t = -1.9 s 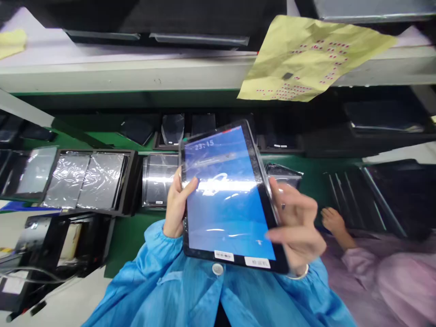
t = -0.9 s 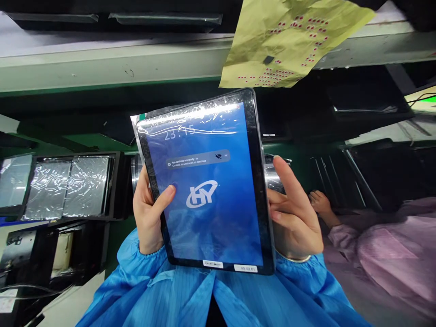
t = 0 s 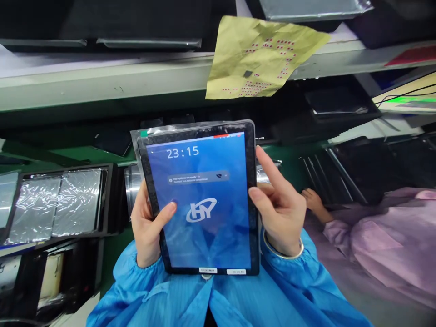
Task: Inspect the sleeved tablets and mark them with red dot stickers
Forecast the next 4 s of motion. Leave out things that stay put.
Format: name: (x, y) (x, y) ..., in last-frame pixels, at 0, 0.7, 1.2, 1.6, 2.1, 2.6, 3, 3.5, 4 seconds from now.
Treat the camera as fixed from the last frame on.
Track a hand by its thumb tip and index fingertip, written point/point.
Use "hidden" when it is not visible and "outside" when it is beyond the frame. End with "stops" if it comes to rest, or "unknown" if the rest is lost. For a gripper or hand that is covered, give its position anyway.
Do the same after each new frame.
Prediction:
sleeved tablet with two white labels: (201, 200) (218, 205) (203, 181) (204, 182) (205, 185) (217, 182) (205, 187) (235, 186) (267, 184)
black tablet with one white label: hidden hidden hidden hidden hidden (159, 182) (150, 202) (186, 197) (191, 187)
left hand: (177, 198)/(159, 173) (209, 195)/(201, 183) (194, 184)/(186, 177) (196, 187)/(186, 180) (190, 179)/(188, 180) (143, 190)/(143, 190) (132, 208)/(134, 209) (171, 195)/(173, 198) (179, 180)/(178, 182)
right hand: (250, 186)/(255, 150) (229, 189)/(234, 180) (212, 178)/(216, 170) (212, 183)/(218, 177) (218, 179)/(218, 180) (227, 175)/(228, 175) (210, 184)/(218, 179) unknown

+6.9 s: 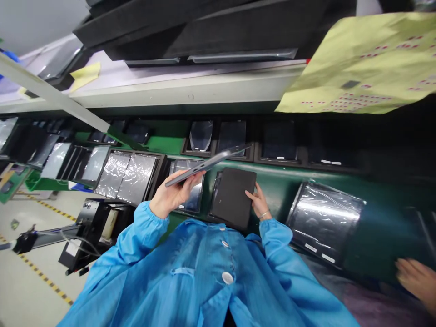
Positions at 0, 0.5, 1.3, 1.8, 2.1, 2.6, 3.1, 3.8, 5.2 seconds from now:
black tablet with one white label: (206, 166) (224, 185) (221, 197) (226, 185) (226, 177) (226, 177) (226, 177) hidden hidden
black foam sheet: (234, 197) (247, 189) hidden hidden hidden hidden hidden hidden hidden
black tablet with one white label: (187, 186) (187, 186) (187, 186) (187, 186) (187, 186) (188, 177) (201, 181) (226, 194) (226, 189)
black tablet with one white label: (137, 133) (137, 133) (137, 133) (137, 133) (137, 133) (137, 133) (137, 133) (137, 133) (156, 127)
left hand: (189, 173)/(201, 170) (204, 186)/(217, 190) (226, 187)/(232, 182) (190, 135)/(185, 133) (192, 138)/(186, 136) (184, 168)/(173, 165) (197, 184)/(188, 181) (218, 199)/(212, 186) (170, 133)/(169, 134)
right hand: (246, 191)/(253, 181) (256, 188)/(269, 179) (243, 205)/(247, 182) (241, 191)/(241, 190) (281, 164)/(282, 165) (273, 158)/(275, 159) (209, 189)/(217, 180) (241, 199)/(245, 196) (236, 194)/(248, 196)

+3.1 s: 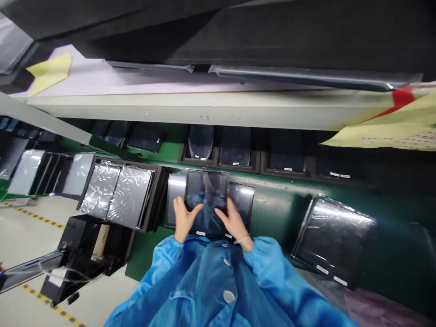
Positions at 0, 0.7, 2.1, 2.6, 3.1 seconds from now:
black tablet with one white label: (206, 203) (232, 213) (232, 207) (232, 207) hidden
black tablet with one white label: (145, 137) (145, 137) (147, 138) (157, 135) (233, 212)
left hand: (200, 204)/(190, 199) (223, 219)/(216, 202) (166, 143)/(164, 143) (165, 136)/(167, 137) (225, 227)/(219, 220)
right hand: (215, 210)/(222, 197) (247, 217)/(251, 212) (243, 213)/(254, 212) (248, 212)/(253, 210) (260, 210)/(260, 201)

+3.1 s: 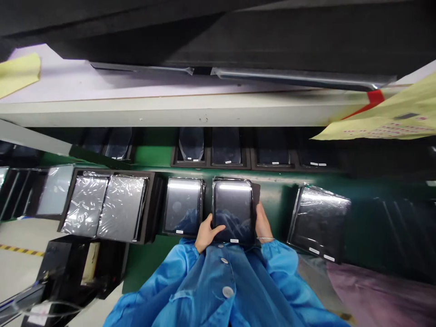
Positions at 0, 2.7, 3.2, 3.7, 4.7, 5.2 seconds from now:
black foam tray: (210, 147) hidden hidden (216, 254) hidden hidden
black foam tray: (294, 150) hidden hidden (213, 213) (200, 213) (200, 213)
black foam tray: (106, 145) (106, 145) (106, 145) (106, 145) (135, 147) (178, 154)

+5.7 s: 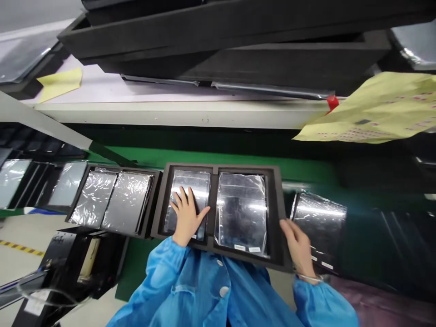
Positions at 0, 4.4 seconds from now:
left hand: (205, 204)/(186, 188) (216, 242)/(214, 231)
right hand: (287, 222)/(289, 217) (285, 271)/(283, 257)

